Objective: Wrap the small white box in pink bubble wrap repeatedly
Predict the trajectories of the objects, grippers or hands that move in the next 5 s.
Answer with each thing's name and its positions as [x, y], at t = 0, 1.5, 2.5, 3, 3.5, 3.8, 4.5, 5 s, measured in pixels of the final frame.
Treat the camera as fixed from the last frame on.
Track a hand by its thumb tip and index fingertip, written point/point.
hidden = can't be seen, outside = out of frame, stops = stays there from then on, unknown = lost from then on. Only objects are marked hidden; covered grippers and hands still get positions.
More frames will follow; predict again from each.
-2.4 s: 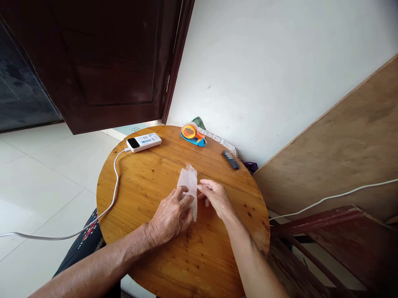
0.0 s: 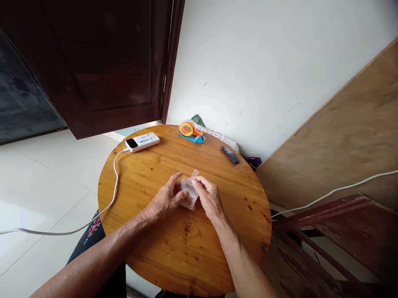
left hand: [185, 191]/[183, 174] [185, 197]/[185, 182] [184, 193]/[187, 190] [187, 196]/[189, 190] [185, 195]/[188, 192] [183, 196]/[187, 192] [169, 185]/[174, 181] [181, 195]/[179, 180]
right hand: [192, 179]/[190, 186] [194, 182]/[190, 185] [194, 192]/[187, 192] [195, 193]/[189, 197] [195, 195]/[190, 199] [203, 189]/[197, 189] [206, 187]/[203, 186] [194, 196]/[192, 186]

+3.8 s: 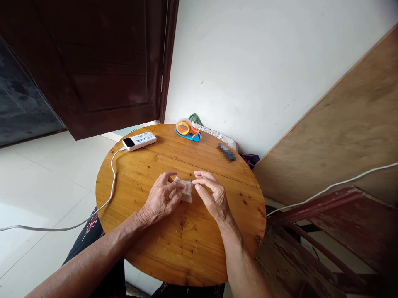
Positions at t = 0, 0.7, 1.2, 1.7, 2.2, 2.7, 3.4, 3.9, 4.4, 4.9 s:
pink bubble wrap sheet: [183, 190] [182, 190] [182, 189] [183, 190] [186, 188] [189, 192] [189, 187] [187, 183] [179, 201] [180, 198]
small white box with red logo: [183, 190] [183, 189] [183, 188] [183, 189] hidden hidden [182, 193] [182, 193] [182, 193] [209, 188]
left hand: [179, 191]/[183, 188] [165, 182]/[170, 178] [178, 191]/[175, 176] [184, 195]/[179, 175] [190, 201]/[182, 170] [181, 192]/[184, 182] [167, 178]/[168, 180] [171, 179]/[175, 174] [173, 191]/[172, 192] [185, 226]/[188, 186]
right hand: [198, 184]/[192, 184] [201, 182]/[198, 182] [190, 192]/[188, 182] [189, 178]/[188, 180] [198, 151]/[197, 151] [205, 166]/[201, 166] [208, 188]/[203, 191] [202, 188]/[203, 193] [195, 225]/[194, 235] [212, 194]/[215, 181]

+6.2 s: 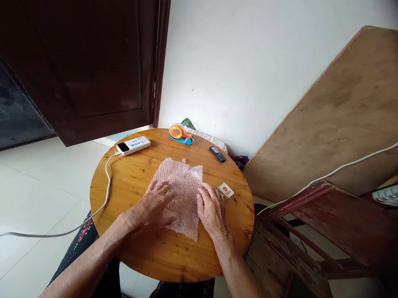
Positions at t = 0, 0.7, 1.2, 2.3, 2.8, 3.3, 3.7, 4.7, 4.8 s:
pink bubble wrap sheet: [177, 196] [177, 196] [177, 196] [175, 196] [183, 183] [178, 180] [180, 189] [174, 183] [171, 183]
small white box with red logo: [226, 191] [223, 192] [178, 189] [177, 191] [178, 191] [178, 191] [178, 191] hidden hidden
left hand: [173, 218]/[178, 194] [179, 225]/[182, 214] [172, 225]/[172, 217] [161, 215]/[162, 222] [175, 181]/[175, 186] [177, 186]/[174, 185] [175, 191]/[174, 193] [166, 183]/[165, 181] [156, 182]/[154, 177]
right hand: [200, 194]/[196, 190] [221, 193]/[225, 183] [181, 194]/[176, 178] [181, 198]/[179, 182] [186, 194]/[186, 183] [186, 188]/[187, 193] [186, 192]/[189, 197] [177, 203]/[171, 195] [174, 203]/[169, 193]

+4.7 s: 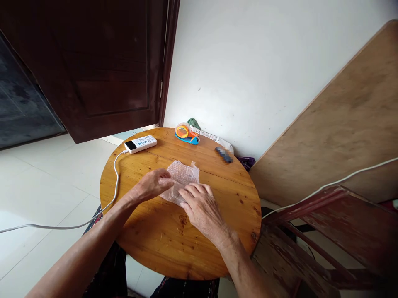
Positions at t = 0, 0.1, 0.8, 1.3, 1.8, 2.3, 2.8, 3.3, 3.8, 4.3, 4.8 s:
pink bubble wrap sheet: [180, 182] [178, 182] [181, 179] [192, 185] [195, 191] [194, 191] [190, 189] [185, 186] stops
left hand: [172, 182]/[171, 180] [162, 180]/[160, 176] [171, 185]/[172, 187] [183, 203]/[182, 205] [183, 196]/[187, 198] [184, 199]/[190, 197] [185, 201]/[190, 198] [183, 200]/[189, 185] [181, 203]/[187, 185] [182, 202]/[190, 189] [182, 203]/[191, 190]
right hand: [183, 202]/[178, 194] [180, 202]/[175, 192] [178, 198]/[178, 194] [189, 204]/[191, 186] [203, 199]/[208, 193] [199, 200]/[205, 188] [193, 191]/[196, 183] [193, 198]/[192, 184] [197, 198]/[196, 180] [194, 199]/[191, 180] [189, 179]/[192, 173]

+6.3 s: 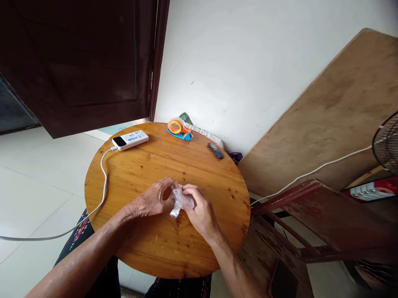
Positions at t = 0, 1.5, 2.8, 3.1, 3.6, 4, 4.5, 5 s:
pink bubble wrap sheet: [181, 200] [179, 193] [178, 192] [179, 191] [179, 192] stops
left hand: [173, 199]/[179, 191] [177, 188]/[174, 171] [179, 194]/[179, 181] [179, 194]/[179, 191] [179, 195]/[180, 190] [176, 193]/[182, 192] [171, 189]/[177, 168] [174, 191]/[178, 178]
right hand: [185, 198]/[182, 195] [183, 181]/[182, 186] [186, 190]/[179, 190] [192, 184]/[187, 186] [187, 187]/[179, 189] [187, 188]/[181, 190] [183, 189]/[179, 192] [183, 189]/[179, 191]

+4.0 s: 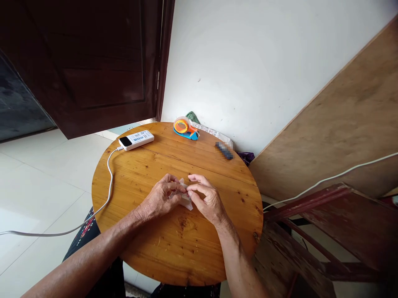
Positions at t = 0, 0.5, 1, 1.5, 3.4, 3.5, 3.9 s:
left hand: [180, 195]/[186, 194] [176, 190]/[182, 168] [178, 192]/[183, 179] [178, 192]/[183, 181] unknown
right hand: [191, 190]/[186, 192] [188, 191]/[184, 194] [187, 191]/[183, 193] [188, 194]/[181, 197] [199, 158]/[199, 161] [200, 154]/[199, 155] [209, 156]/[207, 155]

